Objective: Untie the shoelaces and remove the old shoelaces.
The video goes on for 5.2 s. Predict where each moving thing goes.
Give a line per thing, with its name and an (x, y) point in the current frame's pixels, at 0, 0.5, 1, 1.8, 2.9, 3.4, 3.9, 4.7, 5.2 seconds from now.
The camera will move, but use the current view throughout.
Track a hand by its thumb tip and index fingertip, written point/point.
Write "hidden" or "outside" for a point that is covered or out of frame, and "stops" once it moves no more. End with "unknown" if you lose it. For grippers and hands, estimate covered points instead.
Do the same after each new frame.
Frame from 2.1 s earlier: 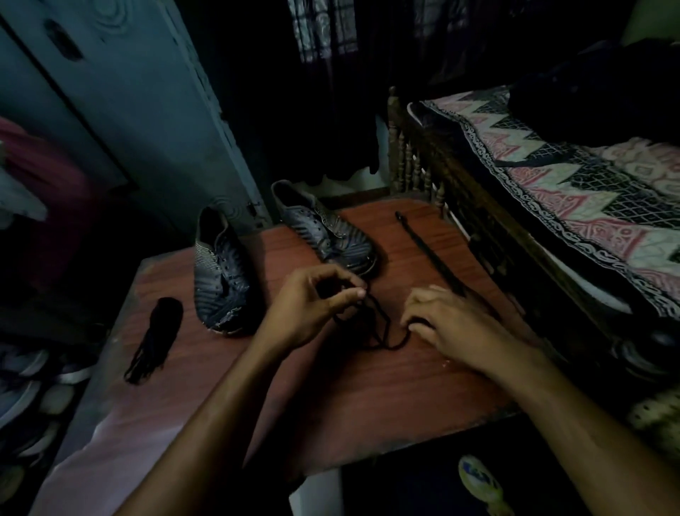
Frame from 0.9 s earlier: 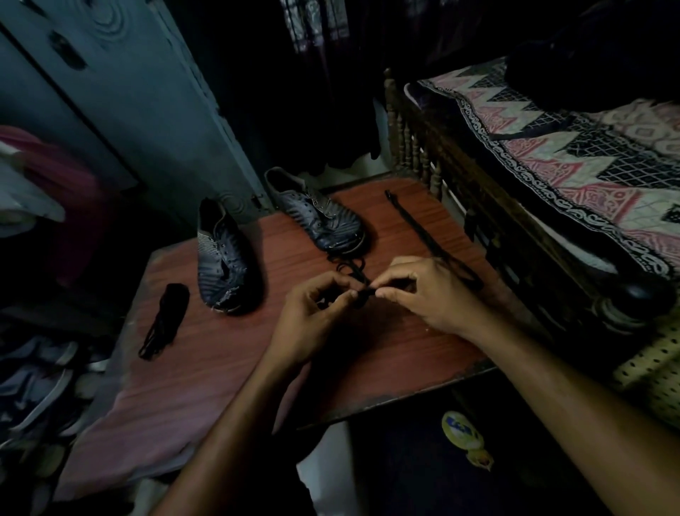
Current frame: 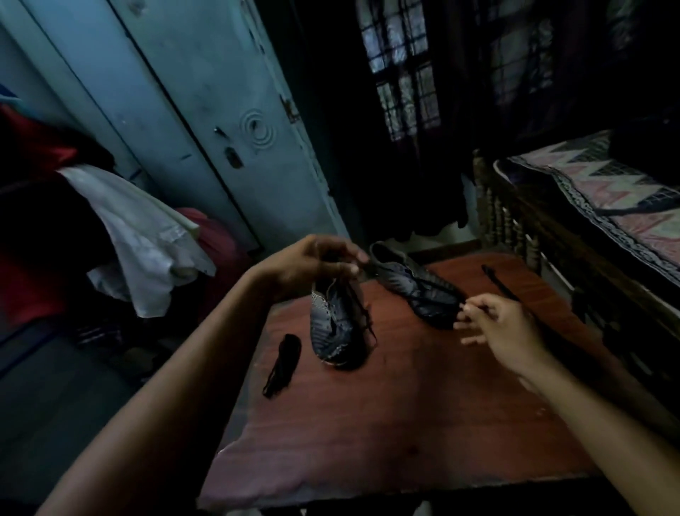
black shoelace: (382, 282) (373, 315) (392, 330) (317, 381) (393, 364) (312, 338) (307, 254) (383, 332) (401, 349)
left hand: (354, 272)/(363, 263) (354, 246)/(367, 237) (370, 232)/(380, 240) (294, 302)/(315, 317) (323, 364)/(326, 370) (316, 313)/(318, 311) (306, 217)/(321, 230) (310, 352)/(310, 364) (368, 335)/(374, 328)
right hand: (468, 306)/(460, 307) (407, 302)/(398, 304) (344, 176)/(345, 177) (344, 350)/(328, 347) (452, 324)/(448, 328) (429, 261)/(423, 265) (349, 135)/(345, 142) (516, 281)/(508, 276) (389, 284)/(383, 286)

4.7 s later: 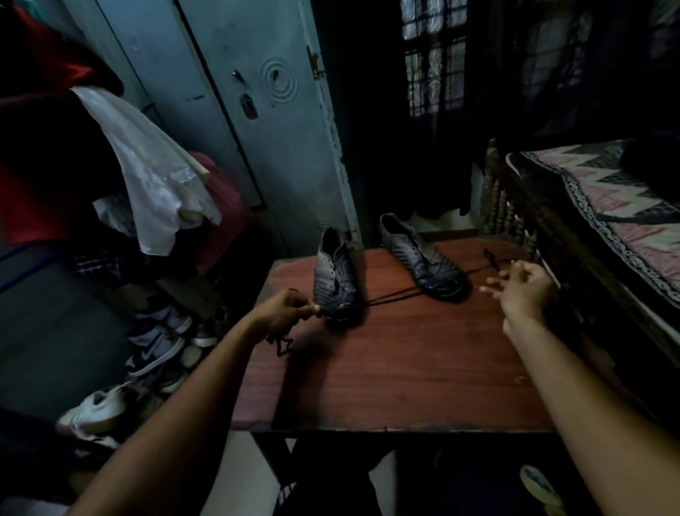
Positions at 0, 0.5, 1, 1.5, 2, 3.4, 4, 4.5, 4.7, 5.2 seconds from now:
black shoelace: (388, 297) (405, 312) (400, 305) (463, 327) (466, 329) (397, 287) (423, 324) (419, 318) (408, 282) (414, 275)
left hand: (316, 306)/(314, 317) (377, 295)/(383, 290) (360, 309)/(361, 312) (338, 327)/(338, 331) (440, 335)/(427, 309) (394, 247)/(400, 217) (339, 322)/(348, 334) (362, 339)/(358, 323) (432, 295)/(397, 270) (392, 306)/(393, 306)
right hand: (518, 267)/(512, 261) (403, 252)/(398, 253) (435, 272)/(434, 271) (456, 288)/(456, 287) (434, 270)/(436, 268) (400, 242)/(390, 235) (468, 312)/(466, 311) (442, 267)/(433, 268) (417, 247)/(407, 247) (449, 215)/(440, 219)

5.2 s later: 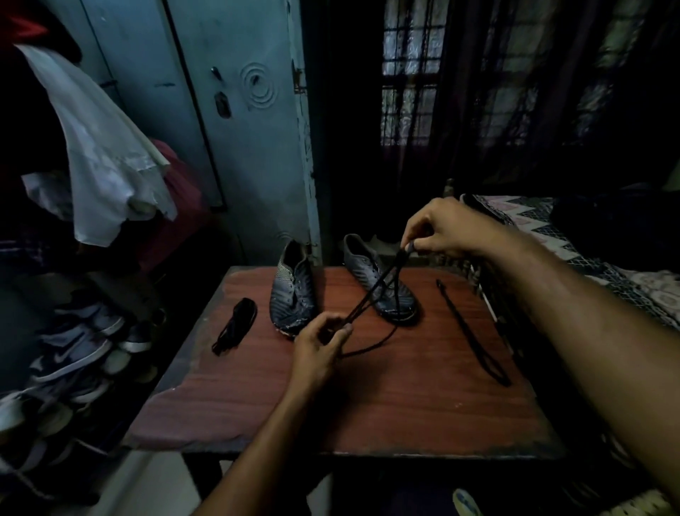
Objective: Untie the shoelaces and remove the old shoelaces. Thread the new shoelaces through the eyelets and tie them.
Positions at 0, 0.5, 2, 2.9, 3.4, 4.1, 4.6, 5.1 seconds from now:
black shoelace: (374, 298) (364, 324) (285, 363) (292, 365) (299, 367) (298, 366) (313, 366) (328, 366)
left hand: (349, 326)/(350, 327) (313, 332)/(313, 308) (287, 287)/(295, 297) (228, 384)/(230, 383) (224, 392)/(228, 387) (228, 392)/(235, 389) unknown
right hand: (412, 246)/(403, 248) (403, 255)/(391, 237) (354, 322)/(344, 308) (361, 352)/(349, 349) (365, 355)/(355, 348) (370, 343)/(365, 341) unknown

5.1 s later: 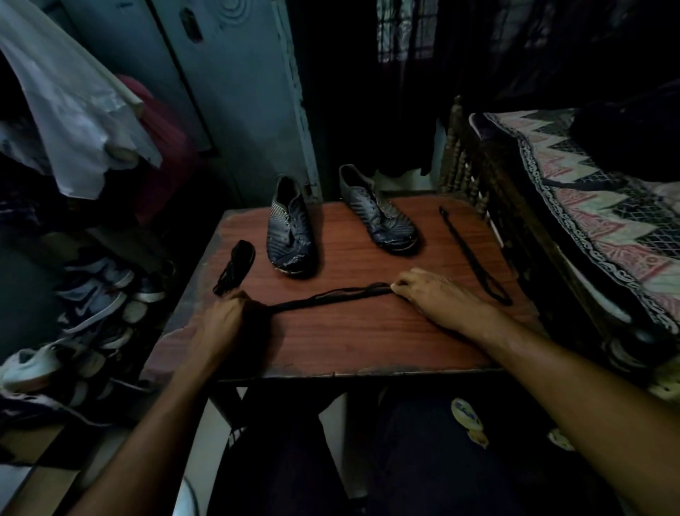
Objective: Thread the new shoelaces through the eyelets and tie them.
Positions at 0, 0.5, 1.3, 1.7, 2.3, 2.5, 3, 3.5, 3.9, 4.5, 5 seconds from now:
black shoelace: (327, 298) (391, 243) (469, 238) (443, 232) stops
black round shoelace: (235, 267) (235, 267) (235, 267) (235, 267) (235, 267) (235, 267) (235, 265) (225, 259) (207, 199) (270, 176) (244, 174)
grey striped shoe with scuffed toe: (290, 229) (290, 229) (290, 229) (290, 229) (306, 225) (313, 232) (298, 234) stops
grey striped shoe: (379, 213) (379, 213) (379, 213) (379, 213) (365, 209) (348, 222) (303, 210) stops
left hand: (247, 328)/(241, 330) (305, 235)/(317, 234) (436, 205)/(436, 203) (415, 198)/(421, 188) (332, 261)/(318, 255) (347, 270)/(329, 262) (220, 287)/(218, 284) (201, 226)/(197, 233) (182, 111)/(175, 126) (196, 141)/(187, 169) (143, 100)/(143, 128)
right hand: (403, 294)/(391, 286) (467, 278)/(456, 270) (503, 304)/(494, 294) (461, 280)/(468, 264) (371, 273)/(372, 252) (360, 300)/(362, 275) (259, 278)/(258, 270) (222, 249)/(221, 231) (178, 183)/(179, 183) (224, 112)/(237, 135) (270, 159)/(284, 180)

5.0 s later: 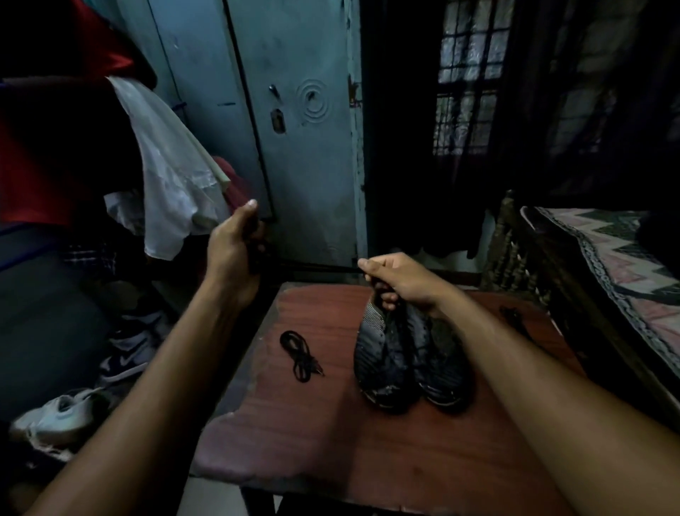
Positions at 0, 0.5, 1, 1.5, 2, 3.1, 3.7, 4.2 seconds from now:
black round shoelace: (329, 268) (390, 419) (401, 387) (392, 365) (383, 395) (417, 435) (426, 440) (440, 434)
grey striped shoe with scuffed toe: (384, 353) (384, 353) (384, 353) (384, 353) (384, 353) (382, 335) (368, 307) (368, 309)
left hand: (260, 204)/(255, 226) (368, 370)/(344, 378) (403, 407)/(409, 407) (381, 367)/(381, 366) (395, 354)/(391, 341) (394, 380)/(383, 363) (378, 333)/(372, 326) (380, 329)/(372, 326)
right hand: (357, 259)/(369, 279) (398, 368)/(388, 365) (396, 352)/(389, 348) (438, 321)/(432, 317) (412, 347)/(403, 349) (422, 362)/(426, 369) (384, 320)/(377, 319) (390, 319)/(388, 319)

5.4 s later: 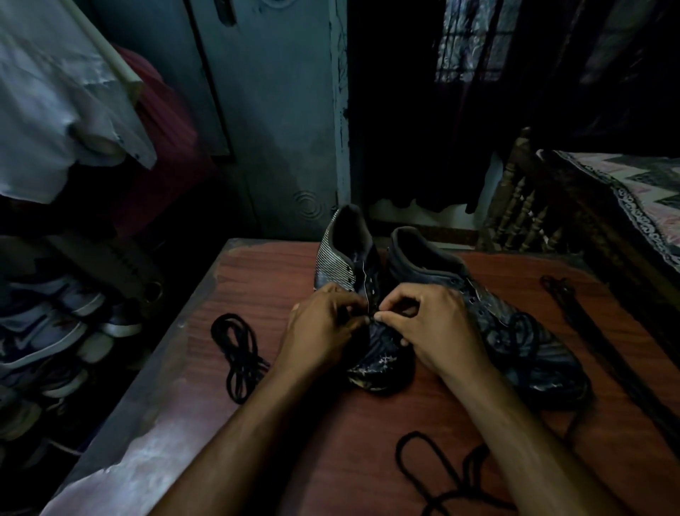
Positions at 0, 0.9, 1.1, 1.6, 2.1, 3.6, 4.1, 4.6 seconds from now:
grey striped shoe with scuffed toe: (359, 296) (356, 296) (356, 296) (369, 281) (367, 308) stops
left hand: (369, 319)/(370, 313) (310, 273)/(326, 288) (289, 269)/(295, 273) (342, 302)/(365, 286) (372, 271)/(375, 244) (352, 326)/(359, 306) (350, 337)/(343, 319) (347, 336)/(350, 324)
right hand: (376, 313)/(382, 313) (367, 323)/(372, 304) (365, 323)/(371, 302) (346, 323)/(349, 302) (364, 300)/(364, 275) (360, 322)/(355, 325) (364, 327)/(365, 329) (362, 330)/(367, 340)

